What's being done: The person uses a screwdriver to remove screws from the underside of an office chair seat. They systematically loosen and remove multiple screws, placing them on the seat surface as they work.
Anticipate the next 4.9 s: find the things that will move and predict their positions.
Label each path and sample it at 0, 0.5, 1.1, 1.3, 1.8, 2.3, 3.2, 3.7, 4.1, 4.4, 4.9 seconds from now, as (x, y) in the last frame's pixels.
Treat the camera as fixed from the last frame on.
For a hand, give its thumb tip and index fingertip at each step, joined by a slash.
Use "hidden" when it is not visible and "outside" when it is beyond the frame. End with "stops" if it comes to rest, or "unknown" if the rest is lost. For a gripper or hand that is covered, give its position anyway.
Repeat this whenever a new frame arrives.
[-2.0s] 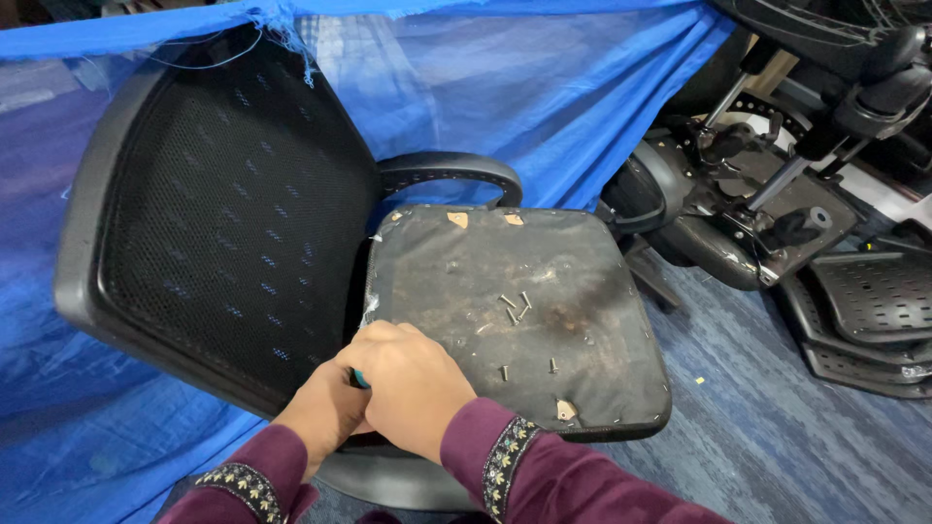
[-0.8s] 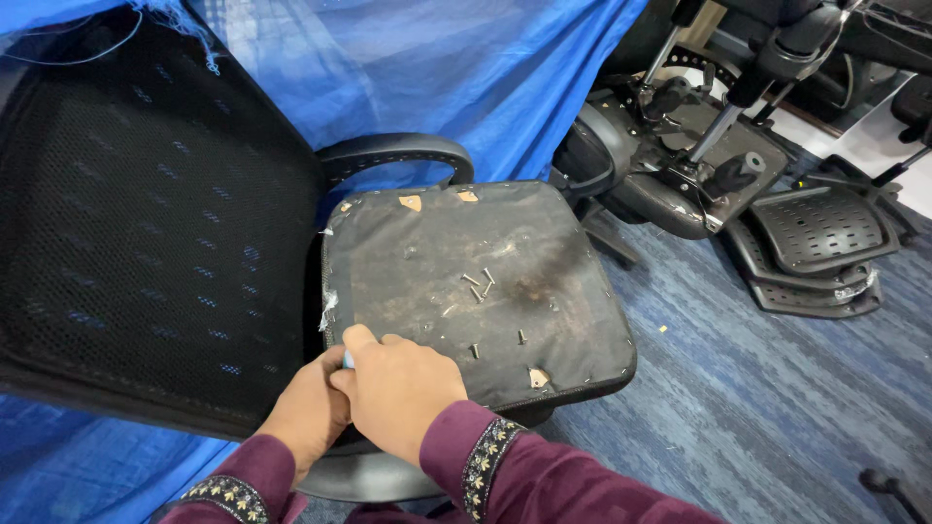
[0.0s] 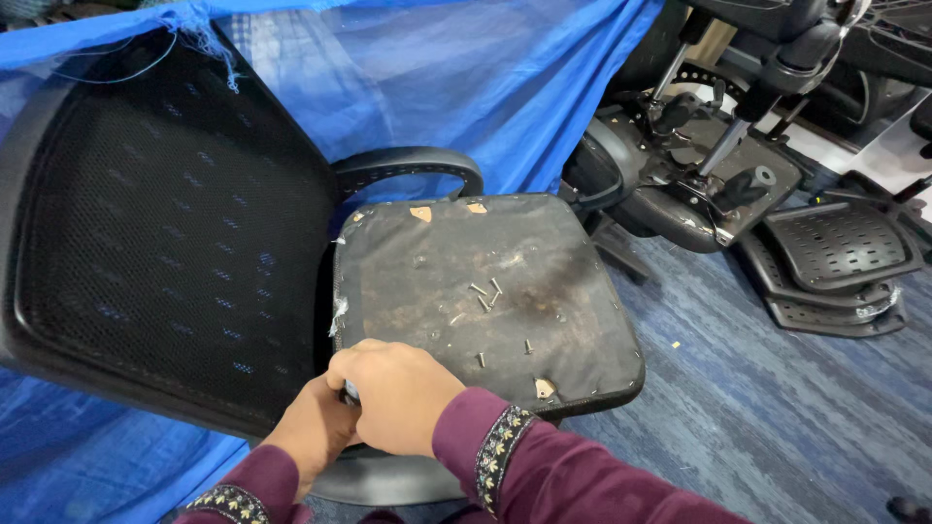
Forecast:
teal-handled screwdriver: (351, 392) (344, 392) (347, 379) (348, 393) (345, 382) (341, 390) (342, 376) (335, 388) (338, 379) (340, 369) (337, 378)
left hand: (384, 406)/(379, 389) (386, 402)/(383, 379) (375, 392)/(376, 376) (386, 409)/(382, 372) (387, 405)/(382, 368) (385, 395)/(373, 378) (384, 405)/(383, 363) (379, 399)/(372, 367) stops
right hand: (362, 423)/(339, 389) (352, 411)/(344, 386) (349, 396)/(352, 375) (358, 408)/(352, 375) (357, 401)/(351, 371) (355, 403)/(336, 377) (354, 394)/(348, 369) (344, 394)/(336, 375) (342, 388)/(338, 369) (336, 385)/(342, 364) (346, 380)/(339, 370)

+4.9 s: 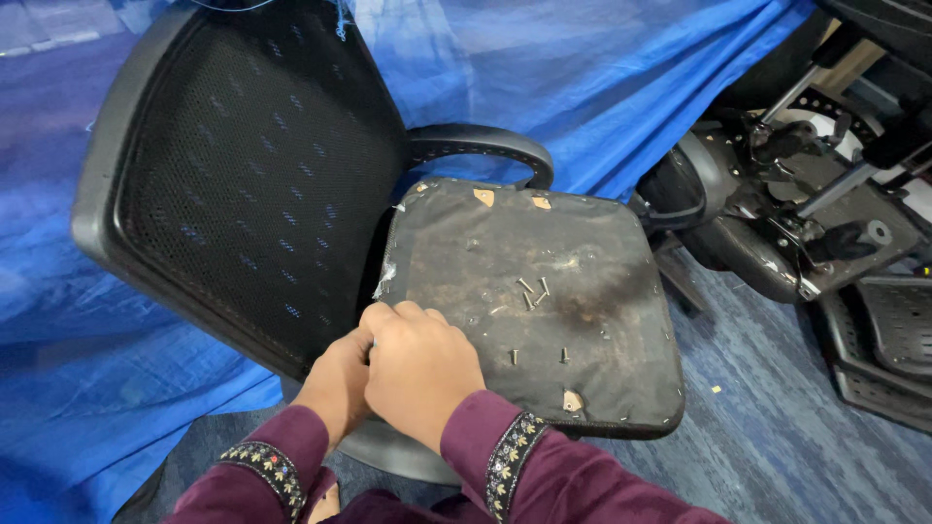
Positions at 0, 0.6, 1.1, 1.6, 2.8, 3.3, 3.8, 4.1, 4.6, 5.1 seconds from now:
teal-handled screwdriver: (370, 346) (358, 354) (360, 347) (359, 344) (357, 348) (367, 348) (394, 378) (398, 385) (411, 378) (398, 351)
left hand: (404, 371)/(398, 343) (395, 363)/(392, 336) (391, 361)/(380, 343) (385, 356)/(379, 335) (388, 367)/(375, 347) (394, 368)/(397, 350) (416, 420)/(423, 405) (385, 384)/(411, 383) (401, 364)/(426, 369) (390, 346)/(418, 349)
right hand: (379, 352)/(374, 341) (367, 355)/(361, 345) (368, 355)/(358, 337) (363, 360)/(356, 335) (360, 357)/(352, 347) (361, 358)/(376, 347) (401, 385)/(387, 359) (404, 406)/(386, 382) (412, 391)/(405, 352) (404, 366)/(397, 334)

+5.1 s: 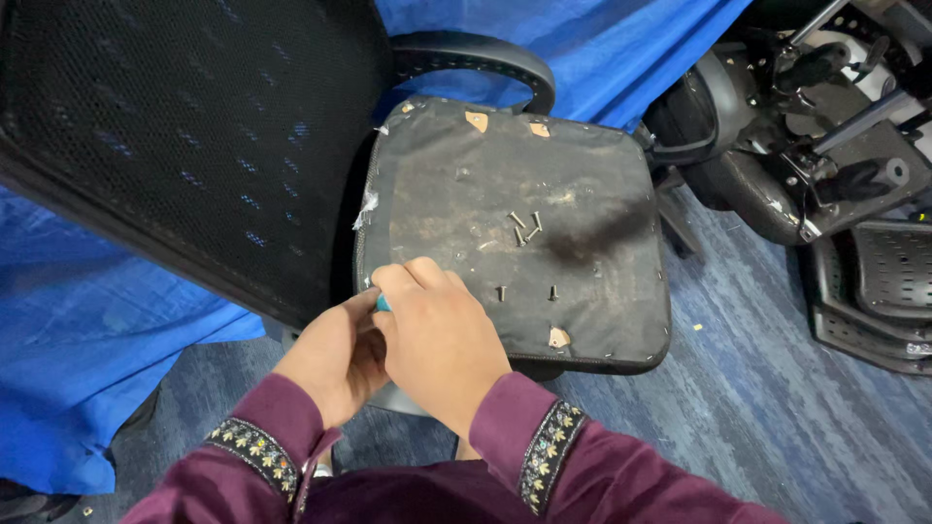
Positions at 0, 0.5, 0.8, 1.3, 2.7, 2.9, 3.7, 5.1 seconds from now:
teal-handled screwdriver: (382, 303) (356, 308) (350, 301) (358, 281) (360, 281) (355, 296) (372, 272) (392, 282)
left hand: (373, 296)/(403, 299) (400, 318)/(391, 295) (391, 319)/(370, 282) (368, 310)/(374, 292) (384, 318)/(397, 292) (385, 322)/(392, 291) (376, 319)/(396, 292) (398, 308)/(393, 273)
right hand: (387, 321)/(380, 286) (373, 328)/(350, 295) (365, 306)/(356, 279) (353, 301)/(353, 262) (357, 301)/(352, 268) (360, 321)/(343, 283) (363, 285)/(369, 263) (395, 277)/(369, 247)

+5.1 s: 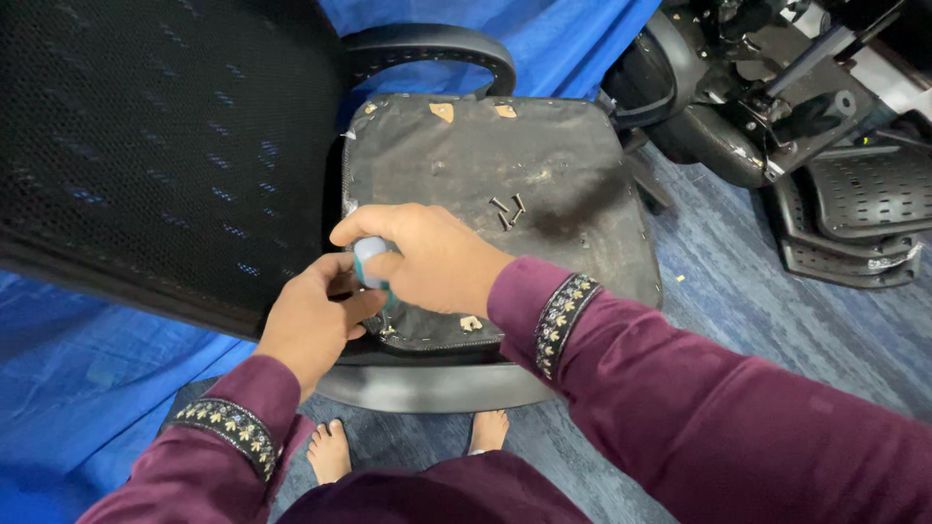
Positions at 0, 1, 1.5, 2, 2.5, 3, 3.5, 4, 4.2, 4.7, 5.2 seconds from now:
teal-handled screwdriver: (373, 272) (365, 276) (369, 282) (360, 269) (357, 271) (356, 285) (350, 287) (361, 293) (364, 285) (363, 292) (361, 293)
left hand: (382, 298)/(371, 266) (384, 316)/(369, 273) (379, 289)/(371, 271) (389, 305)/(374, 275) (377, 310)/(369, 289) (393, 302)/(389, 278) (392, 305)/(383, 278) (399, 313)/(398, 290) (391, 320)/(395, 289) (386, 315)/(393, 299) (383, 328)/(387, 295)
right hand: (375, 266)/(344, 240) (372, 286)/(350, 266) (378, 295)/(360, 281) (360, 288)/(357, 256) (367, 296)/(369, 269) (368, 321)/(363, 271) (375, 305)/(357, 273) (375, 301)/(359, 282) (369, 308)/(377, 278) (364, 312)/(378, 286) (368, 318)/(374, 289)

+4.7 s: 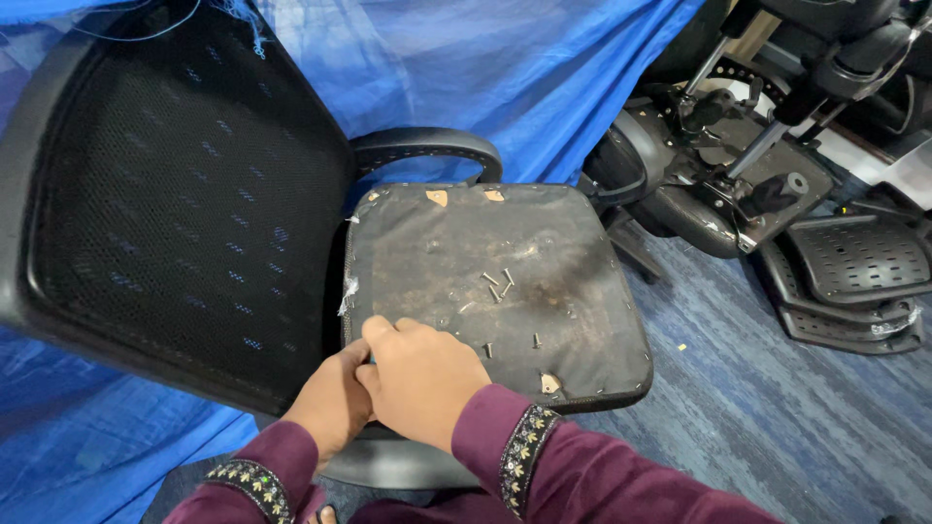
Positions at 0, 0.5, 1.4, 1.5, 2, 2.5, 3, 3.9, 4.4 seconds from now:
teal-handled screwdriver: (370, 358) (368, 359) (367, 355) (370, 351) (369, 359) (348, 377) hidden hidden (388, 344)
left hand: (392, 380)/(399, 364) (389, 393)/(393, 361) (390, 373)/(391, 363) (389, 364)/(390, 351) (399, 378)/(387, 364) (371, 399)/(376, 391) (383, 401)/(381, 393) (375, 399)/(382, 391) (371, 388)/(375, 384)
right hand: (369, 377)/(383, 353) (373, 383)/(380, 356) (373, 372)/(373, 341) (372, 371)/(374, 331) (385, 384)/(370, 346) (364, 395)/(359, 373) (376, 402)/(366, 368) (376, 401)/(366, 366) (381, 408)/(381, 365)

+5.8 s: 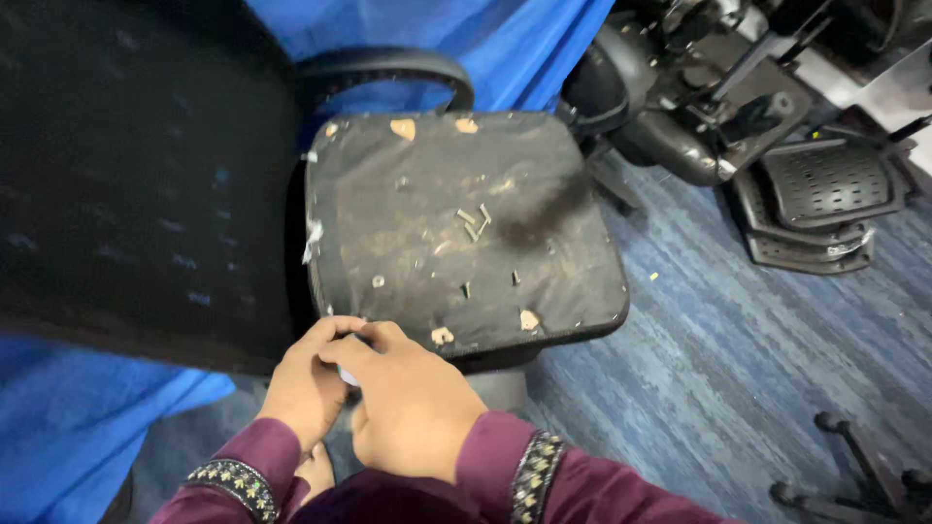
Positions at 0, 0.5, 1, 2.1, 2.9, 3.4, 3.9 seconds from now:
teal-handled screwdriver: (348, 374) (331, 377) (333, 368) (303, 343) (401, 331) (440, 308) (481, 301)
black mesh-back office chair: (348, 202) (348, 202) (348, 202) (371, 193) (376, 192) (382, 187) (395, 182)
metal screw: hidden (350, 311) hidden (389, 239) stops
left hand: (351, 363)/(362, 327) (321, 390)/(324, 345) (314, 377)/(328, 332) (321, 361)/(308, 326) (342, 386)/(316, 323) (221, 341)/(215, 298) (325, 472)/(307, 419)
right hand: (368, 412)/(330, 351) (387, 359)/(360, 331) (386, 329)/(376, 326) (415, 399)/(446, 401) (392, 328)/(395, 325) (460, 301)/(457, 300) (495, 295)/(500, 295)

